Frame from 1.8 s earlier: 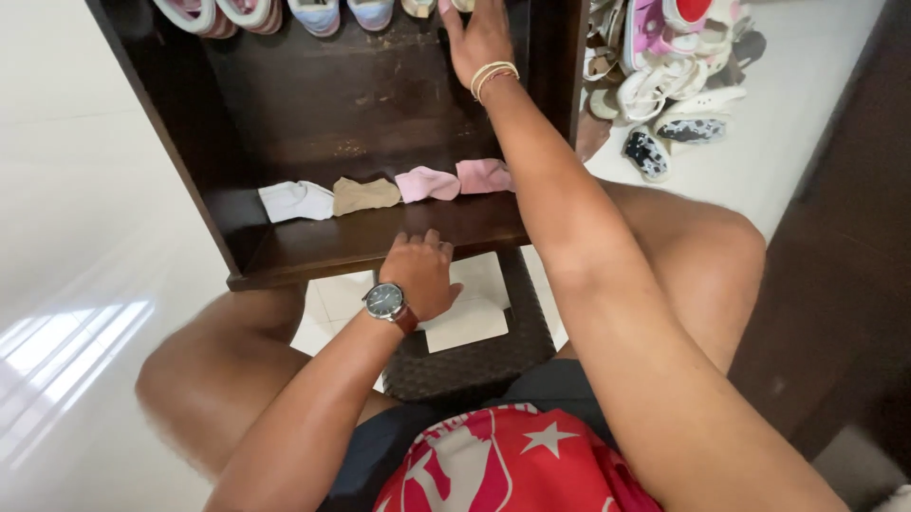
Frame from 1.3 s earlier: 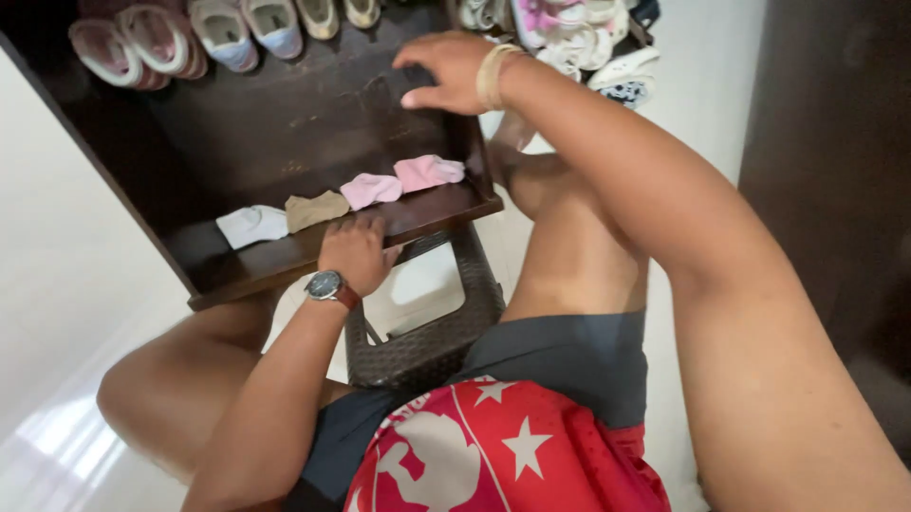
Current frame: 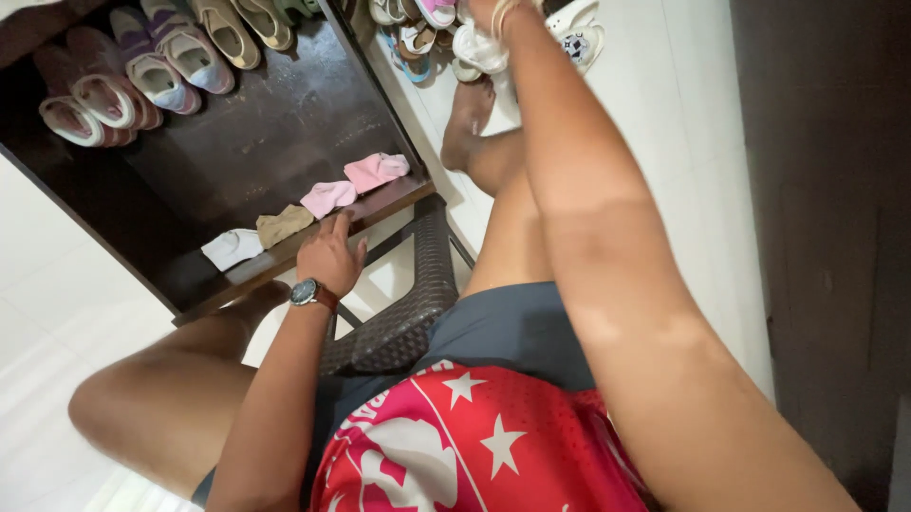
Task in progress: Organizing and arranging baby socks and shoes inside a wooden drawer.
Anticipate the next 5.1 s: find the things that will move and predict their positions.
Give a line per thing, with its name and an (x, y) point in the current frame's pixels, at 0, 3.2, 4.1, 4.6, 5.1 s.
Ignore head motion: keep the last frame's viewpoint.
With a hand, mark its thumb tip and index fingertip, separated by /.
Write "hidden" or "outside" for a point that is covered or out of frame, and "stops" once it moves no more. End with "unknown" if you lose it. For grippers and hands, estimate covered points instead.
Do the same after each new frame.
red slip-on baby shoe with white sole: hidden (370, 80) (337, 147) (352, 175) (342, 178)
left hand: (363, 243)/(349, 217) (333, 188)/(303, 151) (340, 193)/(318, 182) (347, 202)/(334, 198) (339, 202)/(326, 200)

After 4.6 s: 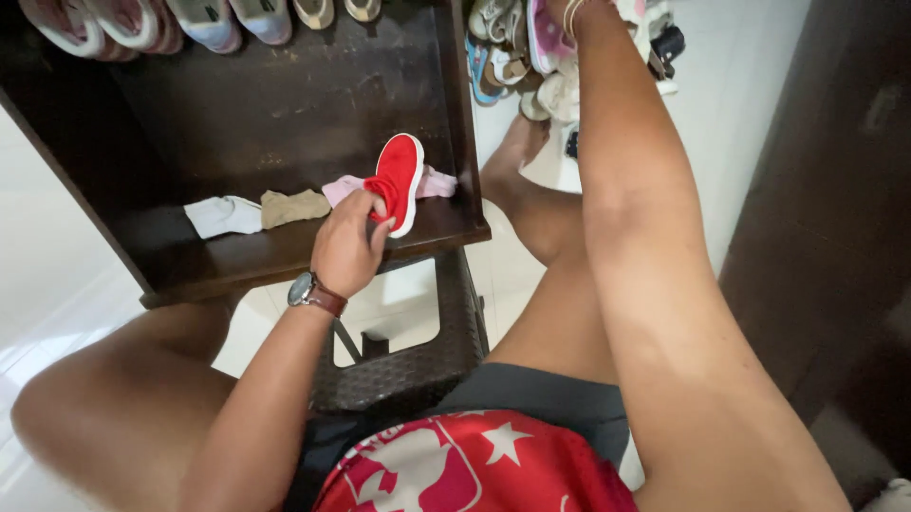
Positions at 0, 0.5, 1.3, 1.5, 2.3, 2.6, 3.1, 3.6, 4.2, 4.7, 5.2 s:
red slip-on baby shoe with white sole: (396, 182) (382, 185) (331, 283) (342, 289) (293, 272) (294, 271) (307, 262) (313, 260) (322, 272) stops
red slip-on baby shoe with white sole: hidden hidden (395, 285) (399, 284) (350, 308) (346, 310) (358, 286) (359, 316) (362, 330) stops
left hand: (391, 218)/(380, 211) (382, 216)/(370, 211) (355, 318)/(358, 316) (380, 323)/(366, 317) (328, 299)/(339, 303) (325, 298)/(335, 304) (329, 291)/(338, 295) (350, 278)/(335, 287) (350, 284)/(335, 294) (345, 298)/(334, 292) (337, 287)/(331, 295)

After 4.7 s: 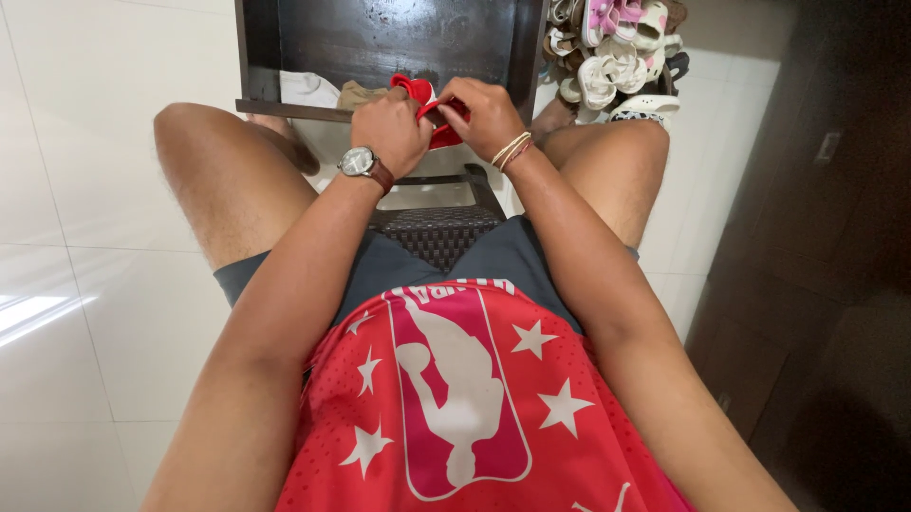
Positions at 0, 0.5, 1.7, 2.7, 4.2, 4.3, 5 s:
red slip-on baby shoe with white sole: (410, 90) (409, 86) (410, 66) (410, 82) (408, 84) (405, 89) (409, 71)
red slip-on baby shoe with white sole: (444, 121) (449, 111) (452, 78) (450, 72) (446, 96) (446, 106) (453, 64)
left hand: (423, 119)/(411, 121) (420, 107)/(408, 121) (430, 105)/(424, 89) (429, 108)/(441, 102) (425, 117)/(466, 86) (427, 121)/(465, 93) (431, 99)/(430, 119)
right hand: (441, 105)/(444, 105) (464, 93)/(456, 94) (429, 101)/(425, 115) (454, 99)/(460, 111) (458, 96)/(461, 99) (447, 94)/(457, 99) (437, 96)/(448, 94)

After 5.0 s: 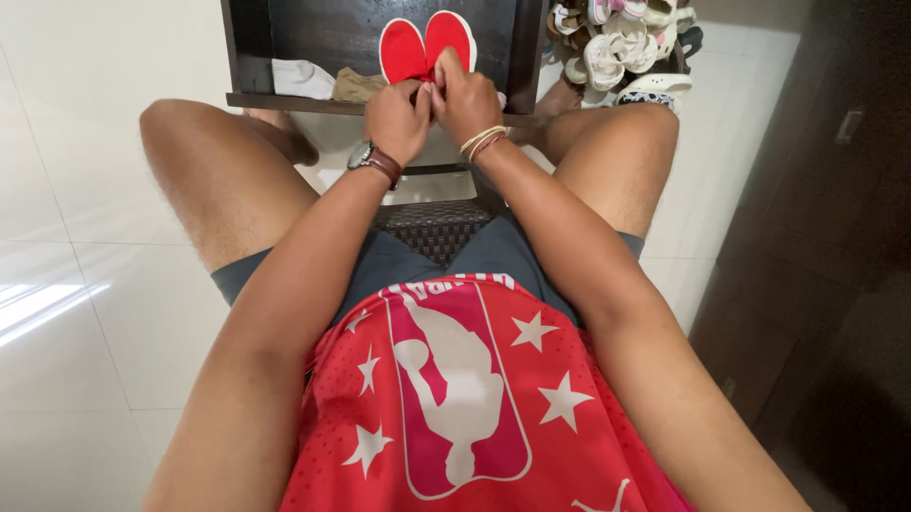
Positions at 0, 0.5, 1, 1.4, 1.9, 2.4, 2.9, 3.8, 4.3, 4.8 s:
red slip-on baby shoe with white sole: (403, 55) (384, 36) (378, 30) (378, 30) (379, 34) (378, 33) (376, 36) (400, 58) (406, 51) (409, 47)
red slip-on baby shoe with white sole: (450, 47) (437, 31) (434, 25) (431, 26) (430, 29) (428, 29) (425, 32) (441, 72) (441, 62) (448, 49)
left hand: (427, 86)/(427, 106) (418, 70)/(409, 91) (421, 61)/(404, 86) (420, 61)/(405, 89) (413, 69)/(402, 85) (414, 70)/(398, 65) (394, 73)/(392, 90) (408, 93)/(410, 113) (416, 98)/(419, 103) (434, 107)/(433, 95)
right hand: (434, 81)/(445, 80) (421, 77)/(426, 81) (432, 89)/(425, 67) (430, 90)/(424, 68) (422, 94)/(419, 74) (416, 117)/(419, 77) (396, 114)/(409, 81) (425, 96)/(419, 101) (405, 106)/(416, 87) (433, 87)/(428, 85)

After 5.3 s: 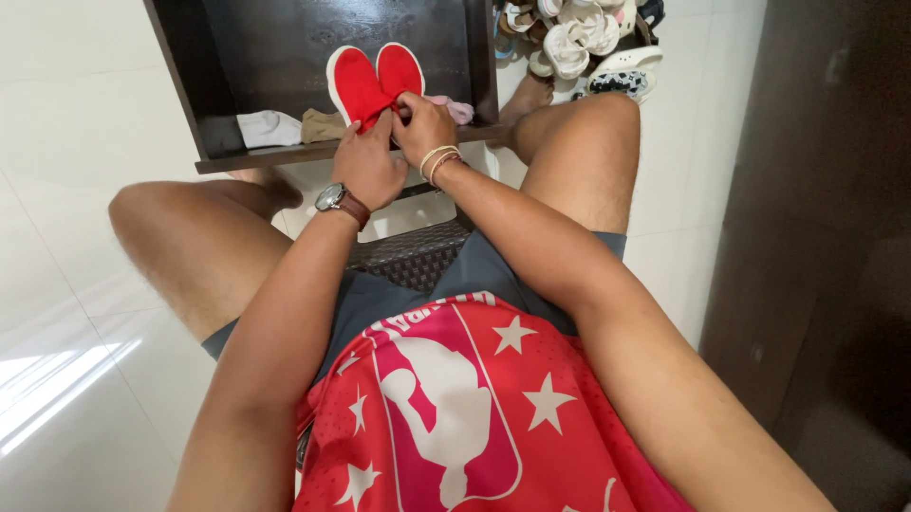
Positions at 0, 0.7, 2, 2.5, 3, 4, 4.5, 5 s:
red slip-on baby shoe with white sole: (357, 91) (372, 76) hidden hidden outside stops
red slip-on baby shoe with white sole: (401, 77) (411, 65) hidden outside outside stops
pair of white baby sandals: (581, 41) (581, 41) (581, 41) (581, 41) (581, 41) (581, 41) (575, 47) (609, 50)
left hand: (394, 159)/(398, 126) (352, 145)/(341, 136) (385, 172)/(381, 166) (379, 181)/(386, 158) (385, 160)/(389, 152) (434, 180)/(433, 174) (438, 179)/(437, 172) (444, 178)/(443, 168)
right hand: (397, 113)/(396, 117) (405, 93)/(407, 84) unknown

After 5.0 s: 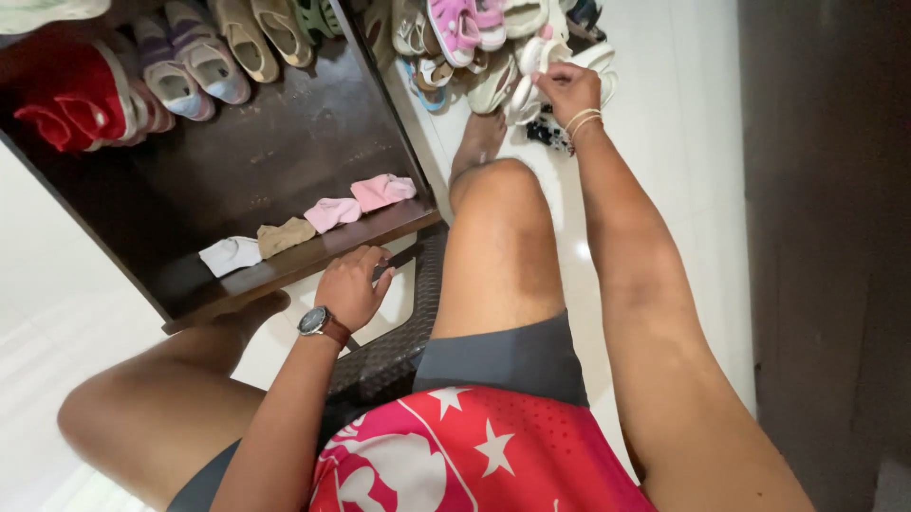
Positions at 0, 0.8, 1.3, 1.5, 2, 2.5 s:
pair of white baby sandals: (541, 74) (311, 143) (321, 174) (317, 169) (309, 157) (297, 166)
left hand: (389, 272)/(386, 261) (342, 284)/(331, 258) (350, 271)/(339, 250) (354, 271)/(343, 249) (349, 272)/(341, 249) (353, 274)/(347, 254)
right hand: (533, 74)/(539, 77) (335, 161)/(339, 164) (333, 206)/(336, 206) (326, 202)/(330, 203) (317, 188)/(328, 188) (483, 33)/(487, 20)

